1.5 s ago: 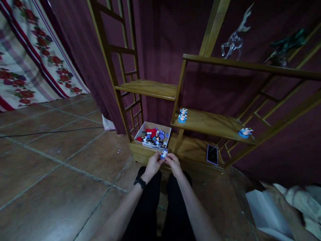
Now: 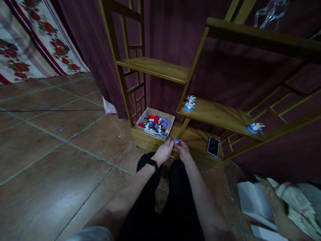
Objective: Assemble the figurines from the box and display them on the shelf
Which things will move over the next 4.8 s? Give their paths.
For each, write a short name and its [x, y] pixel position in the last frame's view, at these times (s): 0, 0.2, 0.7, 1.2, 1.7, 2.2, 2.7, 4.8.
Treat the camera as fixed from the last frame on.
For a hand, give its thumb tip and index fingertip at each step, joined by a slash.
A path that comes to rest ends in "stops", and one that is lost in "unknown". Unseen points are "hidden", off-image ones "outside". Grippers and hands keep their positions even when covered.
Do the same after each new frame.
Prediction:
small white and purple figurine: [177, 141] [173, 142] [171, 142] stops
left hand: [171, 149]/[175, 143] [171, 147]/[173, 142] [169, 143]/[169, 143] [171, 144]/[170, 144] stops
right hand: [175, 145]/[176, 141] [174, 144]/[174, 142] [173, 142]/[173, 142] [172, 143]/[172, 144] [171, 144]/[172, 144] [172, 143]/[173, 144] [171, 144]/[172, 145] [170, 146]/[171, 147]

